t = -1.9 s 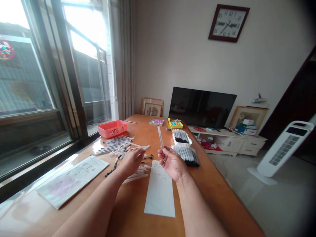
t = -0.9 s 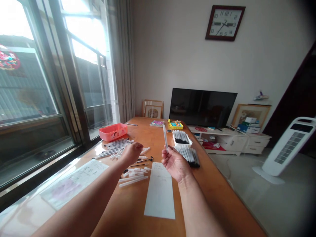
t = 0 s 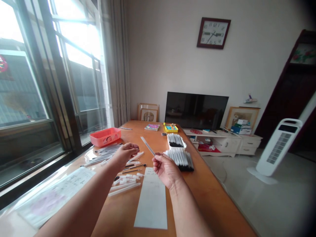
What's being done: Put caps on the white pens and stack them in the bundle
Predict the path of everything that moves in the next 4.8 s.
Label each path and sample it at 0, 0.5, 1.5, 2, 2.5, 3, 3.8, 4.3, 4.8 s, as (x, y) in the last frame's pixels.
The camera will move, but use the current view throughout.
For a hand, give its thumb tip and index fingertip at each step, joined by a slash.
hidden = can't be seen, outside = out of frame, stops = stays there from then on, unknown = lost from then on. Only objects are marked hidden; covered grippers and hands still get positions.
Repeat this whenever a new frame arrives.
white pen: (149, 147) (135, 158) stops
small black end plug: (137, 158) (124, 149) stops
left hand: (140, 150)/(139, 149) (125, 150)/(126, 148) (127, 152)/(127, 150) (127, 152)/(127, 150) (125, 150)/(125, 150) stops
right hand: (156, 156)/(157, 154) (145, 164)/(147, 163) (144, 165)/(146, 164) (142, 165)/(144, 165) (142, 164)/(144, 164) (145, 160)/(144, 167) (142, 161)/(143, 169) (143, 160)/(141, 171) (144, 158)/(141, 171)

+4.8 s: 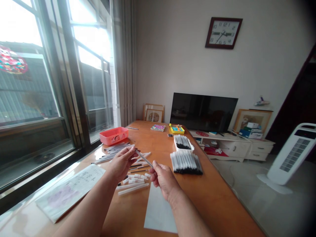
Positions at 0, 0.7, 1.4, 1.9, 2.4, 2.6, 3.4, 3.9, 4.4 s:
white pen: (145, 159) (143, 161) (146, 170) (166, 159) (167, 160) (167, 159) (166, 159) (165, 158) (162, 159)
small black end plug: (136, 150) (136, 149) (143, 156) (169, 147) (170, 147) (170, 147) (169, 146) (175, 153) (173, 152)
left hand: (136, 148)/(136, 150) (135, 149)/(136, 148) (143, 153)/(144, 156) (143, 156)/(142, 157) (139, 170)/(142, 169) (134, 168)/(137, 167) (143, 168)/(143, 168) (150, 166)/(151, 162) (153, 168)/(152, 163)
right hand: (154, 159)/(150, 172) (149, 163)/(147, 174) (144, 169)/(143, 173) (164, 157)/(164, 160) (165, 157)/(165, 161) (165, 157)/(165, 161) (164, 156)/(165, 160) (166, 155)/(167, 157) (161, 156)/(162, 158)

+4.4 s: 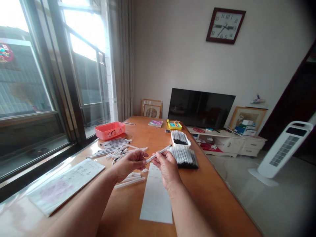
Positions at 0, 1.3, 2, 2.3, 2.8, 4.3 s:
white pen: (158, 154) (157, 153) (155, 153) (153, 153) (175, 144) hidden
translucent white pen cap: (148, 161) (146, 157) (144, 156) (142, 154) (169, 138) hidden
left hand: (149, 162)/(149, 158) (148, 157)/(148, 162) (145, 155)/(145, 159) (142, 153)/(143, 154) (138, 148)/(137, 147) (130, 148)/(131, 148)
right hand: (157, 151)/(159, 153) (157, 152)/(158, 154) (158, 151)/(158, 153) (165, 149)/(162, 151) (182, 147)/(182, 148) (178, 154)/(178, 157)

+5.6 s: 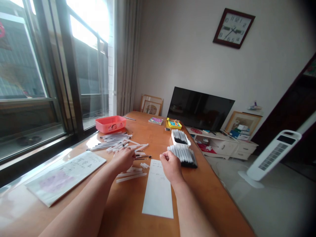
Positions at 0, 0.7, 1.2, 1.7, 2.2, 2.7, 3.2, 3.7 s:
white pen barrel: hidden hidden (141, 148) (141, 148) (148, 148) (159, 151) stops
thin black ink refill: hidden (151, 157) (156, 154) (157, 153) (169, 145) (187, 146) (180, 146) (168, 140)
left hand: (134, 158)/(135, 160) (139, 149)/(141, 148) (126, 152)/(127, 152) (138, 155)/(143, 153) (143, 151)/(143, 151) (149, 153)/(148, 153) (149, 153)/(149, 152) (154, 162)/(156, 161)
right hand: (162, 155)/(161, 159) (156, 160)/(152, 159) (160, 159)/(157, 158) (160, 158)/(158, 157) (167, 150)/(167, 150) (179, 145)/(180, 148) (175, 146)/(175, 148) (166, 147)/(164, 145)

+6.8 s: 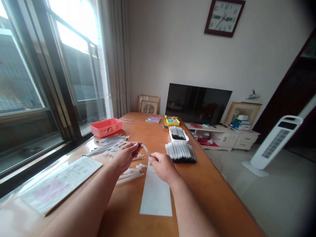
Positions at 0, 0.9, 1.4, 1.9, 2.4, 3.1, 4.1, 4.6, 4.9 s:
white pen barrel: (149, 154) (148, 155) (147, 155) (148, 154) (144, 155) stops
left hand: (140, 144)/(141, 145) (141, 144)/(142, 145) (141, 145)/(142, 145) (141, 145)/(143, 145) (138, 143)/(142, 143) stops
right hand: (150, 158)/(148, 161) (149, 159)/(147, 162) (149, 159)/(147, 161) (149, 157)/(147, 161) (146, 155)/(144, 162) (143, 156)/(141, 163) (143, 156)/(142, 163) (142, 155)/(142, 160) (144, 154)/(143, 163)

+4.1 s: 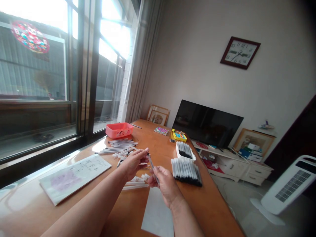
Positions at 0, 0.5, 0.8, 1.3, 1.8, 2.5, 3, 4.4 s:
white pen barrel: (153, 168) (154, 166) (155, 167) (154, 168) (155, 172) (167, 166) (171, 163) (169, 163)
small black end plug: (149, 154) (149, 154) (150, 154) (149, 154) (151, 155) (171, 153) (184, 159) (182, 159)
left hand: (148, 150)/(149, 154) (150, 152)/(148, 153) (150, 152)/(150, 153) (150, 152)/(149, 153) (151, 153)/(152, 155) (147, 177)/(150, 178) (155, 167)/(156, 169) (157, 168)/(158, 171)
right hand: (155, 165)/(151, 173) (155, 165)/(152, 170) (157, 165)/(153, 173) (155, 167)/(155, 172) (156, 166)/(150, 170) (166, 161)/(166, 165) (172, 159)/(172, 163) (169, 160)/(168, 164)

